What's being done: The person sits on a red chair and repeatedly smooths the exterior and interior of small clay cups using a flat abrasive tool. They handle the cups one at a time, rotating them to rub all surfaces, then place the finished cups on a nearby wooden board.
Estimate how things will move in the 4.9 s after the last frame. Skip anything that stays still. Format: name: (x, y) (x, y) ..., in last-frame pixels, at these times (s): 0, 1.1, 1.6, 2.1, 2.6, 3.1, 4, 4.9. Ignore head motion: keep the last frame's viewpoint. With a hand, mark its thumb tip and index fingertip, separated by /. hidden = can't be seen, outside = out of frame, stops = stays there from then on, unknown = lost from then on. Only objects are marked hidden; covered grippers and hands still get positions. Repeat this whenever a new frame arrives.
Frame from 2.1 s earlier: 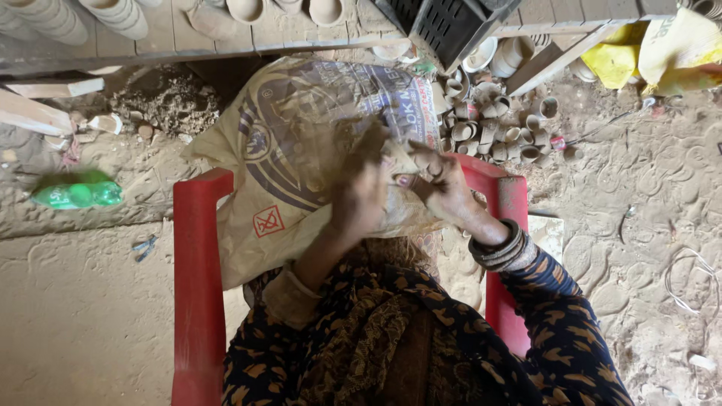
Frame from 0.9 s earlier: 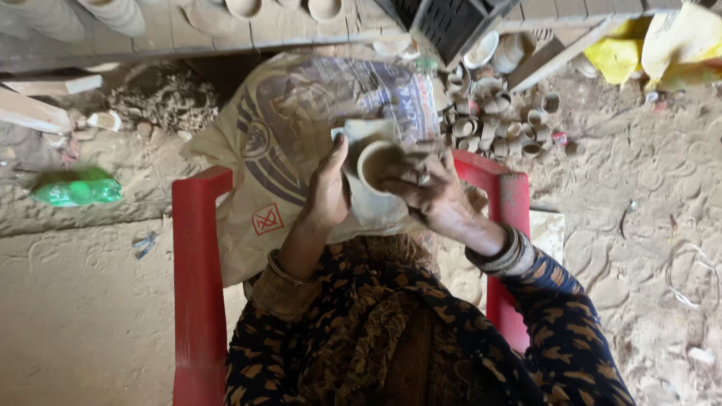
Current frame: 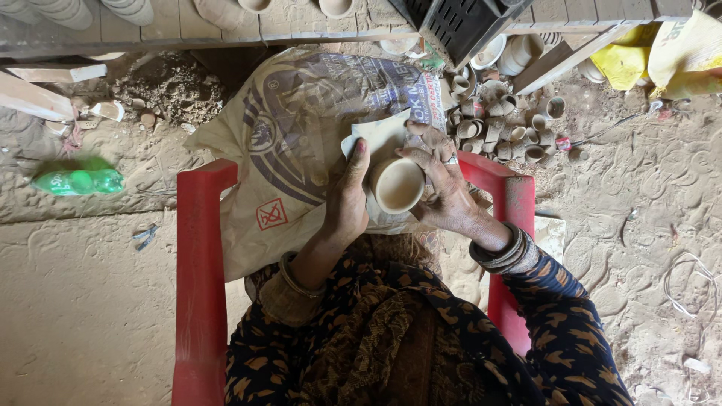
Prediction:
small clay cup: (398, 185) (445, 160) (446, 146) (434, 161) (450, 152) (437, 171) (411, 191) (419, 169)
sandpaper sheet: (378, 144) (435, 168) (438, 160) (422, 145) (440, 155) (430, 157) (360, 141) (407, 162)
left hand: (359, 142)/(381, 134) (442, 195)/(449, 169) (429, 154)/(443, 143) (408, 150)/(405, 127) (437, 186)/(446, 159) (413, 177)/(418, 170) (365, 139)/(365, 130) (397, 160)/(398, 134)
right hand: (398, 202)/(399, 153) (468, 149)/(438, 136) (476, 106)/(442, 121) (460, 126)/(437, 137) (461, 126)/(440, 131) (450, 131)/(424, 145) (405, 162)/(390, 151) (433, 138)/(412, 142)

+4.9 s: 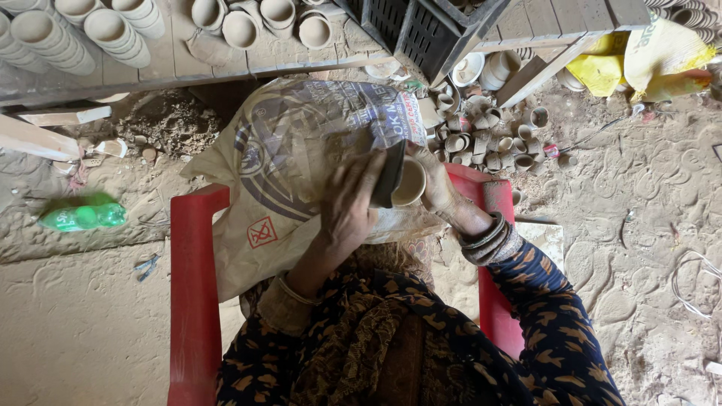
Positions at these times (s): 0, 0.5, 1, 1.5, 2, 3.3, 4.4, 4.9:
sandpaper sheet: (389, 174) (406, 181) (381, 192) (388, 175) (356, 172) (356, 176) (373, 186) (373, 197)
left hand: (380, 172)/(378, 148) (385, 196)/(395, 164) (369, 189)/(370, 175) (371, 174)/(362, 155) (346, 166)/(341, 153) (341, 182)/(337, 159) (345, 195)/(354, 189) (359, 203)/(362, 199)
right hand: (418, 151)/(399, 156) (410, 164)/(397, 154) (417, 154)/(398, 157) (421, 143)/(399, 153) (423, 144)/(391, 155) (412, 157)/(393, 157) (416, 139)/(390, 153) (396, 176)/(382, 165)

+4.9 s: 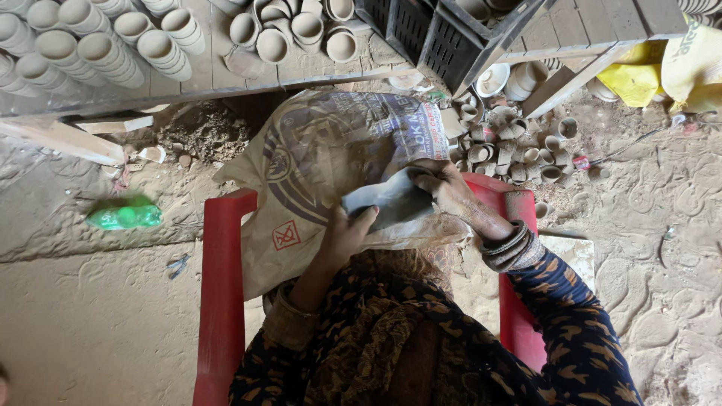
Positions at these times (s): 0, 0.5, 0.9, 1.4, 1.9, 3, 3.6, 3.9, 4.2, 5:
small clay cup: (422, 184) (414, 188) (416, 191) (425, 178) (434, 183) (440, 196) (427, 174) (436, 183) (441, 175) (463, 173)
sandpaper sheet: (391, 201) (398, 198) (396, 199) (401, 181) (419, 187) (378, 181) (421, 182) (378, 171) (416, 194) (400, 174)
left hand: (378, 206)/(381, 202) (408, 227)/(382, 163) (400, 209)/(389, 183) (405, 204)/(407, 176) (423, 195)/(428, 178) (419, 207)/(435, 197) (431, 196)/(431, 185) (440, 201)/(446, 200) (433, 199)/(441, 182) (408, 195)/(408, 166)
right hand: (415, 180)/(401, 169) (420, 182)/(403, 173) (416, 172)/(405, 176) (440, 143)/(413, 157) (433, 163)/(421, 161) (434, 171)/(428, 157) (439, 153)/(421, 162) (428, 175)/(425, 165) (440, 160)/(435, 155) (451, 186)/(447, 142)

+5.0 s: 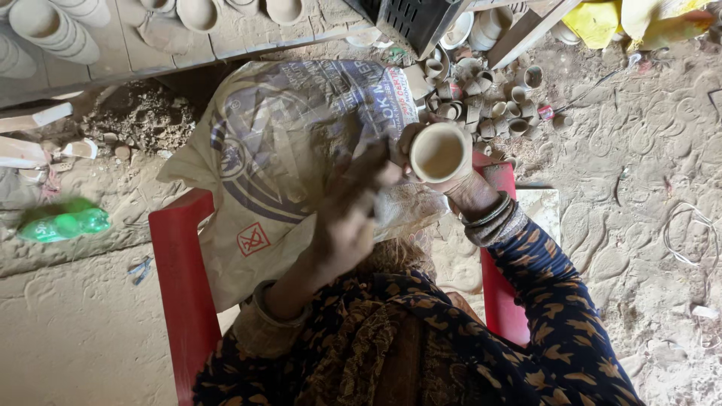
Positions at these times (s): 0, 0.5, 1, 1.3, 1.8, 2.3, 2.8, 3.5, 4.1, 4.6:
small clay cup: (440, 155) (423, 164) (411, 158) (401, 171) (415, 171) (416, 169) (438, 154) (390, 143) (392, 157) (450, 162)
sandpaper sheet: (370, 171) (409, 179) (401, 173) (393, 186) (400, 197) (412, 189) (346, 159) (349, 175) (353, 179) (333, 181)
left hand: (381, 193)/(378, 162) (414, 200)/(422, 195) (419, 190)/(419, 173) (408, 198)/(405, 188) (416, 194)/(420, 186) (417, 196)/(417, 180) (352, 177)/(353, 162) (327, 143)/(335, 121) (320, 157)/(345, 141) (307, 164)/(324, 139)
right hand: (428, 172)/(419, 119) (447, 146)/(423, 143) (398, 178)/(427, 137) (414, 142)/(397, 156) (419, 152)/(408, 138) (426, 146)/(407, 157) (441, 147)/(421, 146) (384, 173)/(390, 139) (397, 182)/(395, 139) (455, 118)/(414, 149)

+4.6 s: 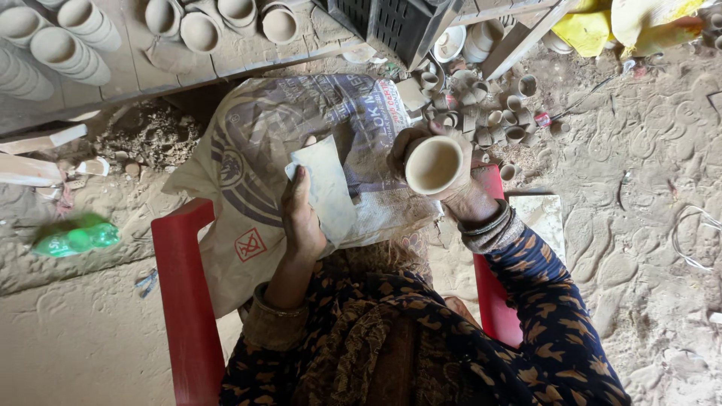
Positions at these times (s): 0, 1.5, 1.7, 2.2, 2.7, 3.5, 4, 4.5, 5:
small clay cup: (435, 165) (418, 166) (420, 157) (394, 167) (357, 173) (367, 169) (370, 180) (373, 185) (383, 182)
sandpaper sheet: (325, 186) (411, 183) (366, 189) (356, 184) (345, 188) (357, 200) (353, 205) (347, 181) (395, 210)
left hand: (300, 170)/(316, 147) (439, 202)/(430, 176) (381, 186)/(389, 165) (329, 175)/(346, 159) (314, 168)/(331, 141) (333, 171)/(353, 153) (333, 188)/(348, 165) (344, 194)/(358, 163) (412, 223)/(420, 200)
right hand: (438, 123)/(401, 153) (434, 140)/(407, 145) (415, 168)/(414, 132) (402, 147)/(385, 142) (364, 194)/(366, 154) (365, 198)/(367, 147) (368, 207)/(367, 161) (371, 218)/(371, 168) (418, 182)/(398, 181)

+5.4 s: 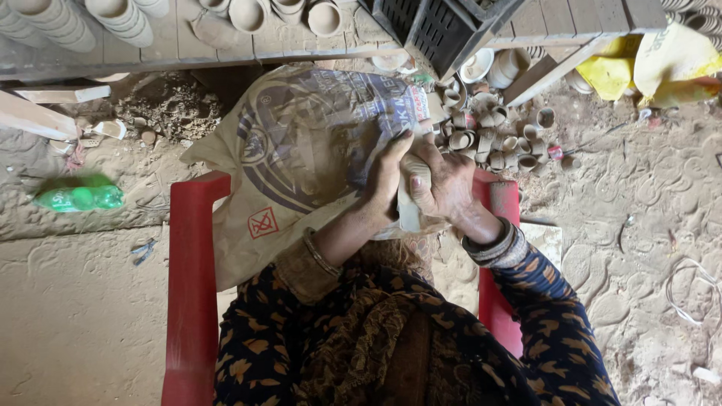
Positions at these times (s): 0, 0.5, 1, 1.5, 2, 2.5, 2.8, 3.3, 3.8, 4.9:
small clay cup: (415, 180) (433, 199) (426, 186) (418, 173) (385, 110) outside outside outside stops
sandpaper sheet: (405, 203) (423, 192) (445, 180) (345, 118) (267, 123) (286, 130) (282, 130) (269, 124) (280, 131) (274, 127)
small clay cup: (324, 19) (324, 19) (324, 19) (324, 19) (324, 19) (324, 19) (324, 19) (324, 19) (324, 19) (350, 62)
left hand: (414, 142)/(428, 126) (422, 158)/(426, 126) (453, 203)/(455, 160) (340, 85)/(356, 85) (242, 93)/(263, 90) (263, 104)/(285, 96) (259, 106)/(281, 102) (248, 101)/(271, 97) (257, 104)/(278, 103) (251, 95)/(276, 97)
right hand: (414, 181)/(417, 151) (425, 179)/(420, 180) (427, 174)/(410, 174) (437, 159)/(411, 154) (398, 127)/(400, 102) (244, 22)/(235, 4) (194, 20)/(192, 12) (213, 52)/(205, 27) (321, 79)/(318, 63) (379, 79)/(369, 78)

